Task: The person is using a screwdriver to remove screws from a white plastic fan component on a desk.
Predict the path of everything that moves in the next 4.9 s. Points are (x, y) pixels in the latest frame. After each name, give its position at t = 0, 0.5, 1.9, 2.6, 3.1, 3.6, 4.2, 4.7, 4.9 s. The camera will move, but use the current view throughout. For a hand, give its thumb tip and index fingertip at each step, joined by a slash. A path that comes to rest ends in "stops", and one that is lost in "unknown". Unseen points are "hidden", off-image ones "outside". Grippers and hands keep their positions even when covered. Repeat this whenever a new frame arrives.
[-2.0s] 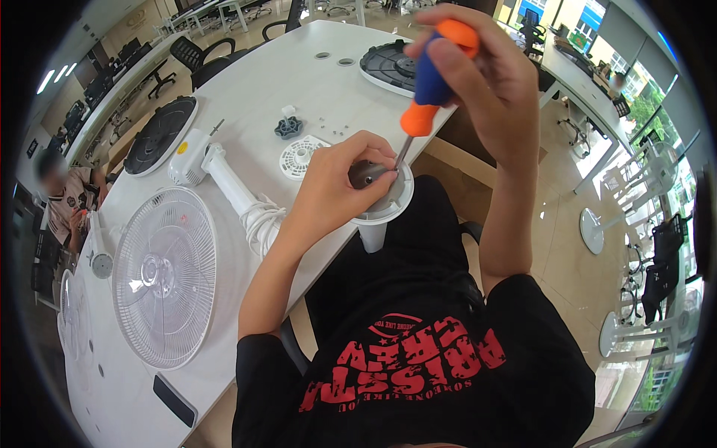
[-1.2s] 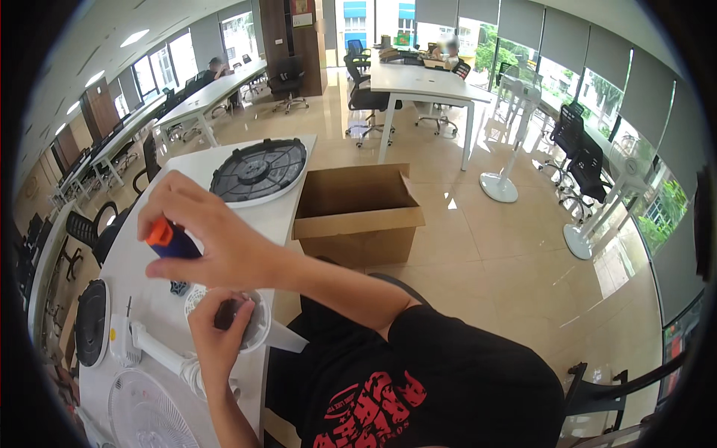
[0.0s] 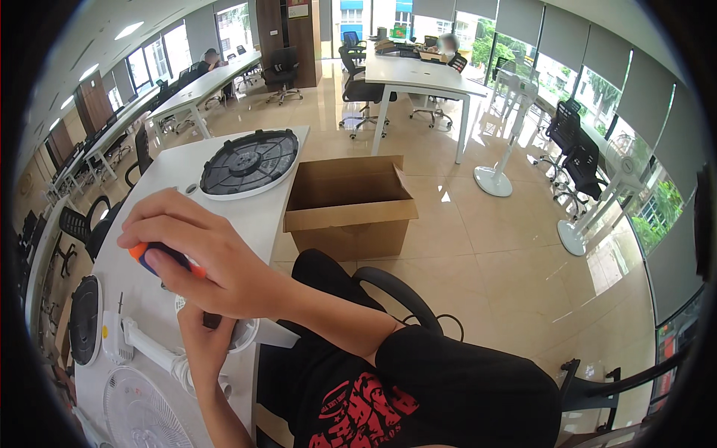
orange and blue screwdriver: (168, 261) (171, 268) (170, 263) (187, 248) (175, 247) (176, 260) (174, 259) (187, 253) (179, 254)
white fan stand column with round metal plate: (239, 332) (241, 337) (244, 337) (241, 317) (235, 315) (241, 318) (234, 325) (239, 325) (242, 318)
left hand: (235, 303)/(227, 294) (239, 306)/(226, 297) (241, 308)/(220, 287) (252, 305)/(234, 284) stops
right hand: (152, 275)/(138, 250) (149, 279)/(134, 260) (149, 277)/(140, 255) (177, 233)/(159, 207) (172, 227)/(144, 196) (175, 254)/(150, 229) (159, 268)/(144, 237) (166, 261)/(152, 233) (180, 255)/(151, 230)

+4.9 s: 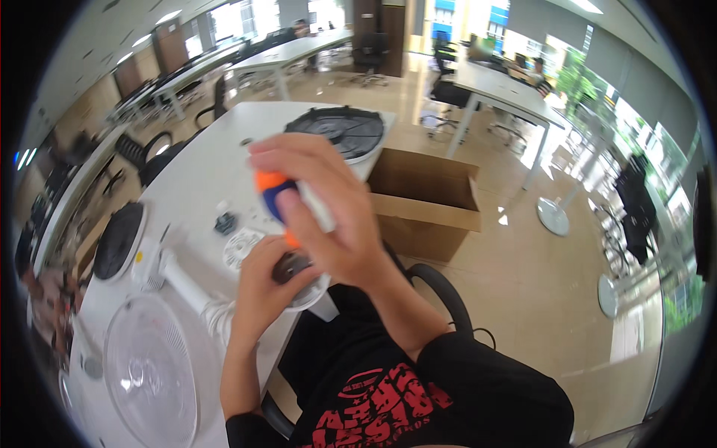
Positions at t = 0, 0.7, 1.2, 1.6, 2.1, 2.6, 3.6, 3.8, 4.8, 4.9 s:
orange and blue screwdriver: (280, 202) (269, 204) (293, 189) (289, 200) (271, 192) (280, 199) (296, 214) (286, 216) (266, 155) (263, 162)
white fan stand column with round metal plate: (303, 282) (299, 275) (305, 276) (301, 277) (296, 273) (299, 274) (320, 282) (319, 273) (331, 264) (333, 264)
left hand: (311, 272)/(296, 251) (316, 269)/(301, 243) (320, 270)/(307, 244) (318, 270)/(304, 245) (311, 268)/(296, 249) (313, 268)/(296, 247) (336, 305)/(321, 244) (337, 294)/(318, 237) (349, 281)/(318, 240) (350, 280)/(319, 242)
right hand: (278, 203)/(255, 170) (258, 198)/(258, 148) (274, 192)/(272, 143) (279, 185)/(279, 140) (255, 200)/(255, 144) (265, 204)/(251, 171) (286, 216)/(289, 162) (293, 226)/(293, 154) (266, 150)/(275, 125) (259, 162)/(266, 139)

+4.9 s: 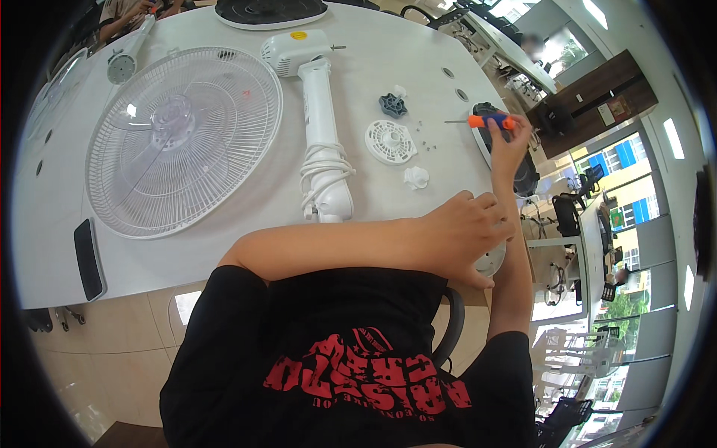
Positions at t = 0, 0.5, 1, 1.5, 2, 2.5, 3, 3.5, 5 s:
orange and blue screwdriver: (488, 121) (449, 106) (470, 111) (585, 179) (582, 268) (567, 272) (566, 271) (568, 260) (568, 271)
white fan stand column with round metal plate: (487, 258) (486, 252) (490, 243) (482, 234) (486, 239) stops
small metal screw: hidden (415, 119) (427, 118) (518, 150) (510, 236) (493, 249) (492, 254) (501, 243) (493, 249)
left hand: (484, 279)/(498, 233) (494, 276)/(499, 225) (497, 274)/(497, 221) (477, 248)/(489, 212) (468, 269)/(490, 220) (468, 269)/(492, 226) (470, 268)/(489, 231) (473, 269)/(482, 238) (472, 269)/(481, 237)
right hand: (488, 118)/(508, 114) (448, 105)/(465, 95) (474, 109)/(492, 102) (596, 191)/(621, 190) (596, 291)/(623, 275) (578, 294)/(611, 276) (579, 294)/(610, 270) (579, 278)/(611, 259) (580, 292)/(612, 272)

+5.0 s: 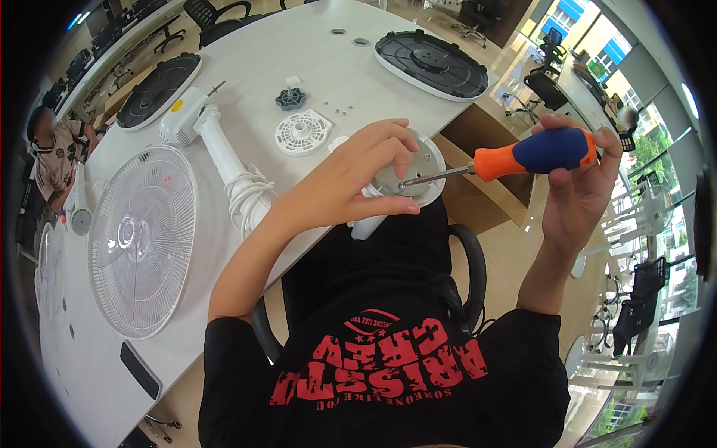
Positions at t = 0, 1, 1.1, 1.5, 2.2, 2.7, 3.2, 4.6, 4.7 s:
orange and blue screwdriver: (521, 157) (517, 154) (515, 154) (514, 153) (521, 156) (518, 156) (523, 157) (510, 137) (509, 137)
right hand: (551, 177)/(589, 126) (552, 170)/(577, 120) (549, 170)/(576, 120) (546, 168)/(578, 125) (551, 169)/(581, 129) (548, 170)/(580, 130) (554, 170)/(585, 131) (535, 149)/(569, 88) (532, 148)/(568, 86)

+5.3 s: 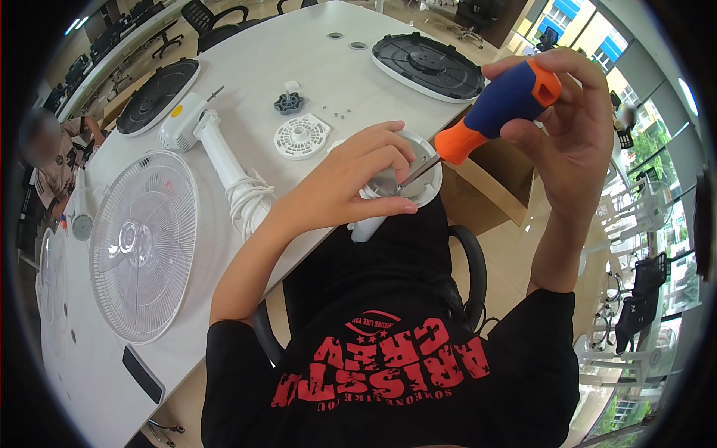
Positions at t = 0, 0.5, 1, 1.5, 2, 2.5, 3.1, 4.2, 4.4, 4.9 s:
orange and blue screwdriver: (488, 116) (471, 102) (462, 97) (460, 94) (467, 94) (465, 96) (463, 101) (476, 125) (481, 134) (470, 129)
left hand: (406, 210)/(394, 183) (408, 207)/(388, 178) (407, 208)/(386, 179) (398, 212)/(387, 183) (396, 207)/(391, 178) (394, 208)/(389, 175) (401, 208)/(402, 168) (411, 218)/(401, 192) (413, 218)/(402, 191) (412, 213)/(400, 186)
right hand: (501, 131)/(534, 53) (479, 112)/(506, 31) (508, 82)/(506, 23) (456, 103)/(476, 40) (454, 106)/(464, 33) (446, 108)/(465, 47) (435, 114)/(470, 55) (476, 140)/(507, 76) (458, 139)/(517, 78) (480, 138)/(506, 76)

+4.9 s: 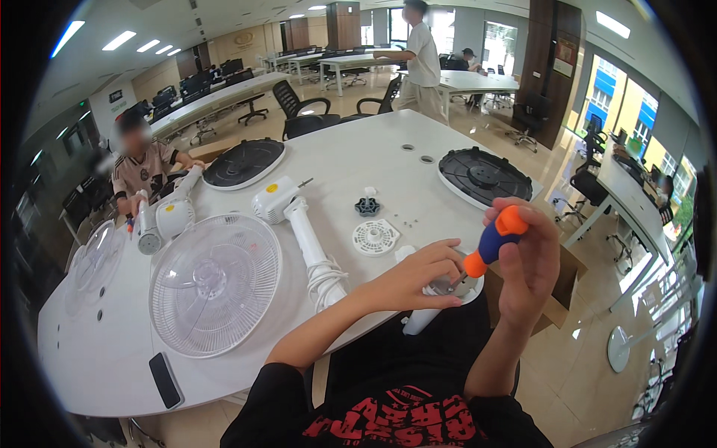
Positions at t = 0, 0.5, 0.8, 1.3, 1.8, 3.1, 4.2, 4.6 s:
orange and blue screwdriver: (491, 244) (497, 244) (489, 236) (482, 240) (479, 241) (484, 219) (484, 217) (477, 212)
white fan stand column with round metal plate: (455, 283) (452, 280) (452, 281) (450, 280) (450, 282) (446, 272) stops
left hand: (456, 306)/(450, 284) (459, 302)/(453, 283) (457, 305)/(450, 284) (457, 304)/(445, 284) (457, 304)/(444, 283) (448, 294)/(437, 271) stops
right hand: (497, 250)/(514, 208) (532, 237)/(527, 191) (506, 221)/(518, 188) (487, 242)/(510, 200) (494, 234)/(498, 194) (482, 220)/(498, 178) (504, 184)/(495, 155) (496, 190)/(494, 153)

